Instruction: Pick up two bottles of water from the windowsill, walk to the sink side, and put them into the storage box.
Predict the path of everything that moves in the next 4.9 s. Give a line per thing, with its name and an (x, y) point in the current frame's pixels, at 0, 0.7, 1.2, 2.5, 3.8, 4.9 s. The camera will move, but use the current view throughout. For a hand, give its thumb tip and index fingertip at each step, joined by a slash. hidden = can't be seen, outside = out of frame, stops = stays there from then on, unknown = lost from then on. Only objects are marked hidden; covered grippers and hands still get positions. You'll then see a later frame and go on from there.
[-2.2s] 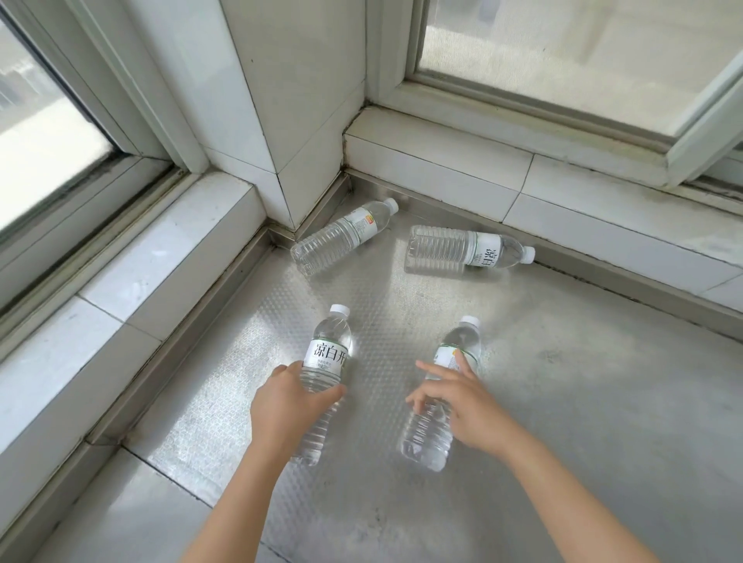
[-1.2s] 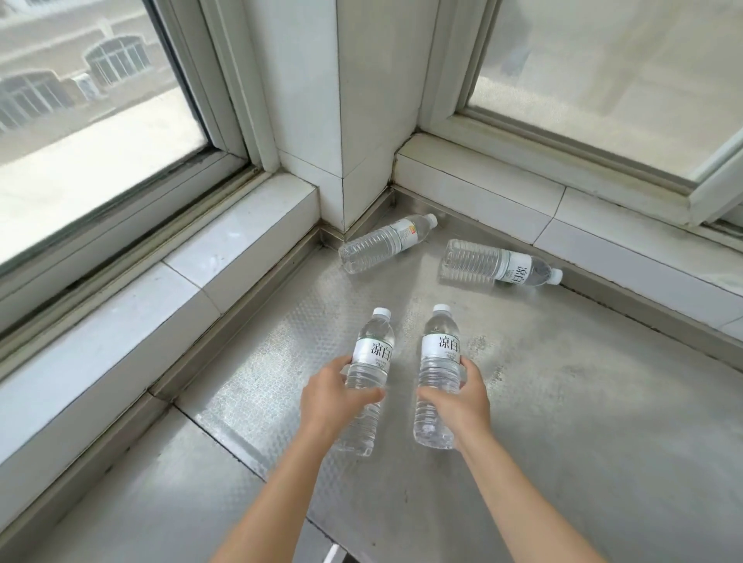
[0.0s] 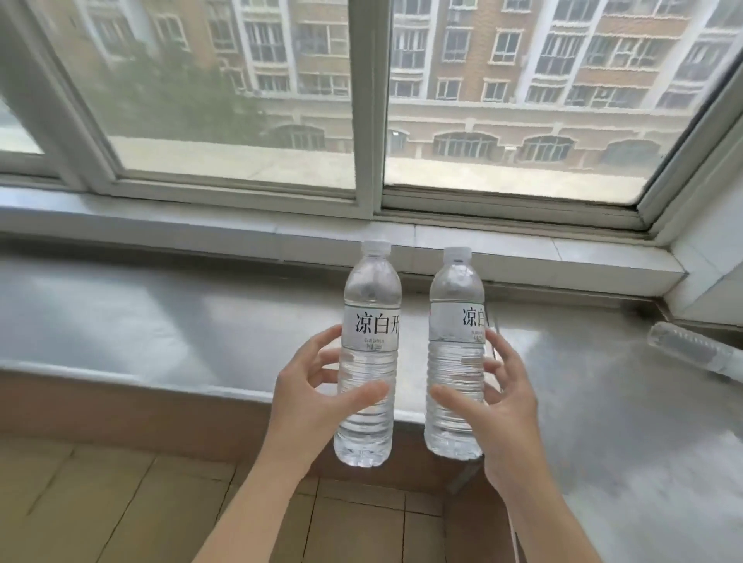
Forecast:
clear water bottle with white cap: (369, 354) outside hidden hidden hidden hidden
clear water bottle with white cap: (456, 354) outside hidden hidden hidden hidden
left hand: (392, 392)/(351, 327) outside unknown
right hand: (429, 397)/(477, 329) outside unknown

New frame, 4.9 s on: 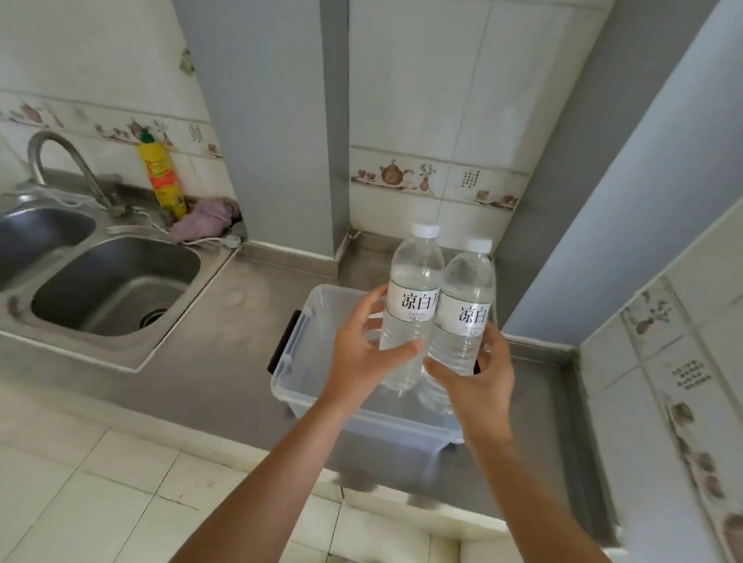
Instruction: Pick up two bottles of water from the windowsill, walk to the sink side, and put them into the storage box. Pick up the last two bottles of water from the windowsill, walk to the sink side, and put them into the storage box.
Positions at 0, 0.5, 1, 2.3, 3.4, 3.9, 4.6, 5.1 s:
clear water bottle with white cap: (410, 311) (399, 362) (405, 382) (391, 397) hidden hidden hidden hidden
clear water bottle with white cap: (459, 327) (442, 368) (446, 388) (434, 415) hidden hidden hidden hidden
left hand: (422, 346)/(393, 290) (403, 400)/(388, 342) (401, 412)/(396, 359) (397, 399)/(401, 360) unknown
right hand: (424, 364)/(468, 321) (415, 389)/(465, 344) (419, 398)/(465, 367) (507, 510)/(543, 469) unknown

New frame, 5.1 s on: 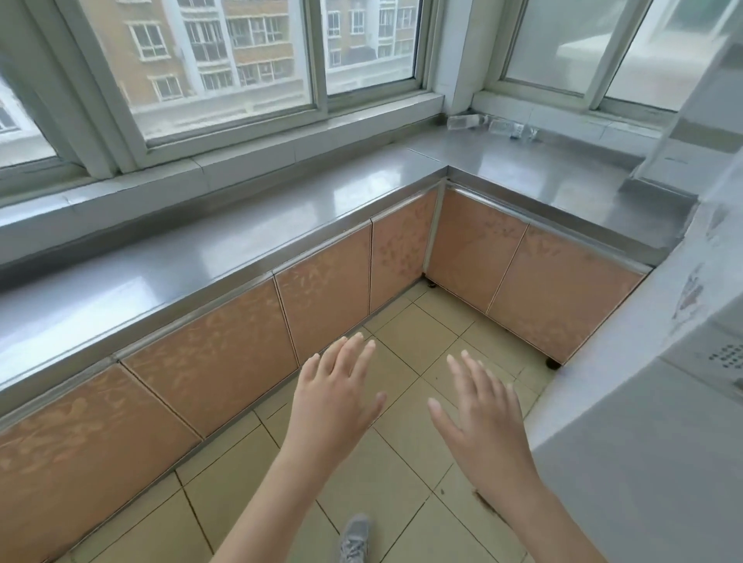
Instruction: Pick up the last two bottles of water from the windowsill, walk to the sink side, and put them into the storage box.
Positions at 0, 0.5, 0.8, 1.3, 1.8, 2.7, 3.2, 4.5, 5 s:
left hand: (382, 395)/(366, 359) (429, 247)/(419, 234) (461, 203)/(451, 194) (473, 159)/(463, 154) (474, 133)/(468, 126) (485, 116)/(483, 106) (477, 123)/(472, 120) stops
right hand: (437, 400)/(451, 353) (469, 246)/(480, 234) (496, 194)/(503, 187) (503, 148)/(509, 147) (501, 121)/(508, 122) (502, 119)/(508, 118) (502, 122)/(511, 121) (512, 120)/(516, 120) (505, 125)/(504, 118)

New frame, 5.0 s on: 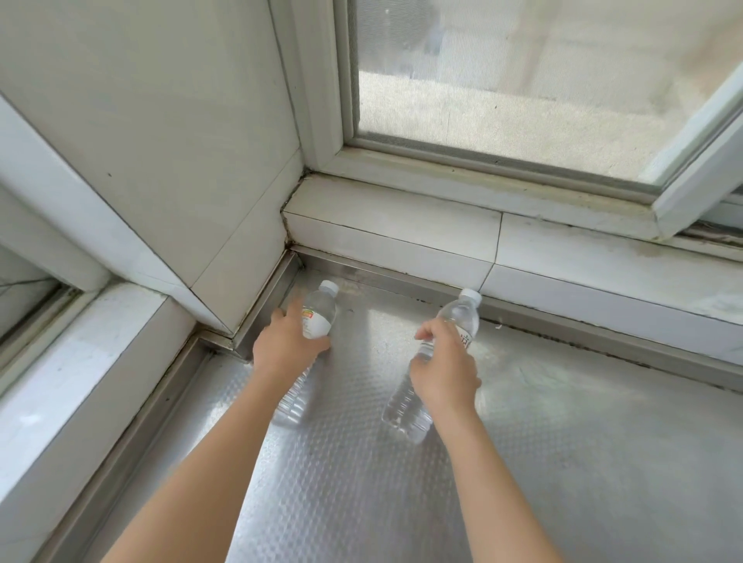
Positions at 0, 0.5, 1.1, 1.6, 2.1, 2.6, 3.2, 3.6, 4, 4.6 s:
clear water bottle with white cap: (304, 351) (305, 357) (286, 378) outside hidden hidden hidden hidden hidden hidden
clear water bottle with white cap: (434, 366) (415, 358) (408, 373) (382, 480) outside hidden hidden hidden hidden hidden
left hand: (329, 340)/(301, 296) (329, 344)/(303, 298) (317, 364)/(287, 316) outside/(124, 556) unknown
right hand: (430, 359)/(416, 337) (384, 377)/(426, 314) (385, 409)/(418, 338) outside/(382, 449) unknown

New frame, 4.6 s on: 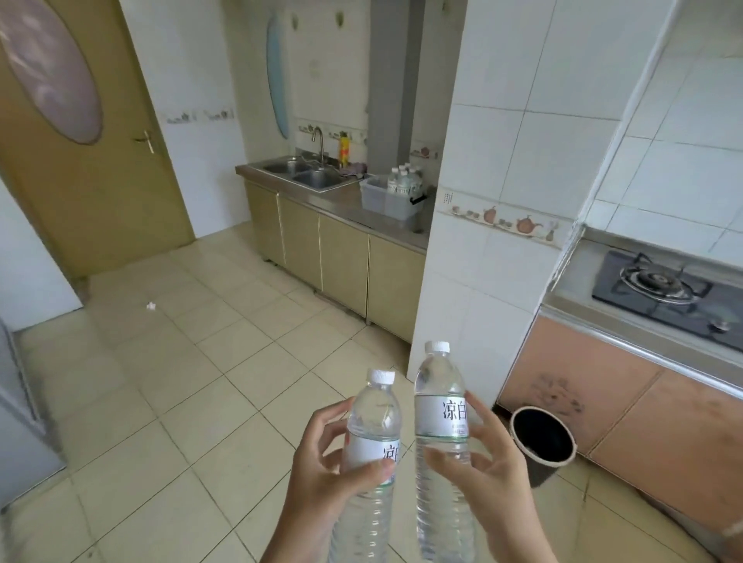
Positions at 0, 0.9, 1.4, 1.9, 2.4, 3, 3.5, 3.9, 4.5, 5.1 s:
clear water bottle with white cap: (369, 478) (343, 235) (329, 197) (332, 172) (355, 151) (387, 149) (393, 167) stops
clear water bottle with white cap: (443, 454) (378, 225) (359, 196) (360, 179) (374, 163) (388, 160) (386, 175) (386, 182) (383, 170) (384, 168)
left hand: (391, 476)/(359, 405) (351, 224)/(334, 211) (334, 187)/(323, 181) (337, 165)/(331, 160) (360, 147)/(354, 139) (391, 149)/(393, 140) (396, 168)/(403, 164) (392, 179)/(405, 172) (394, 167)/(401, 167) (396, 171)/(403, 167)
right hand: (425, 460)/(461, 392) (373, 231)/(383, 206) (353, 198)/(367, 182) (356, 181)/(370, 169) (370, 165)/(384, 155) (382, 164)/(398, 155) (380, 176)/(395, 170) (381, 183)/(393, 178) (382, 171)/(390, 163) (388, 168)/(392, 160)

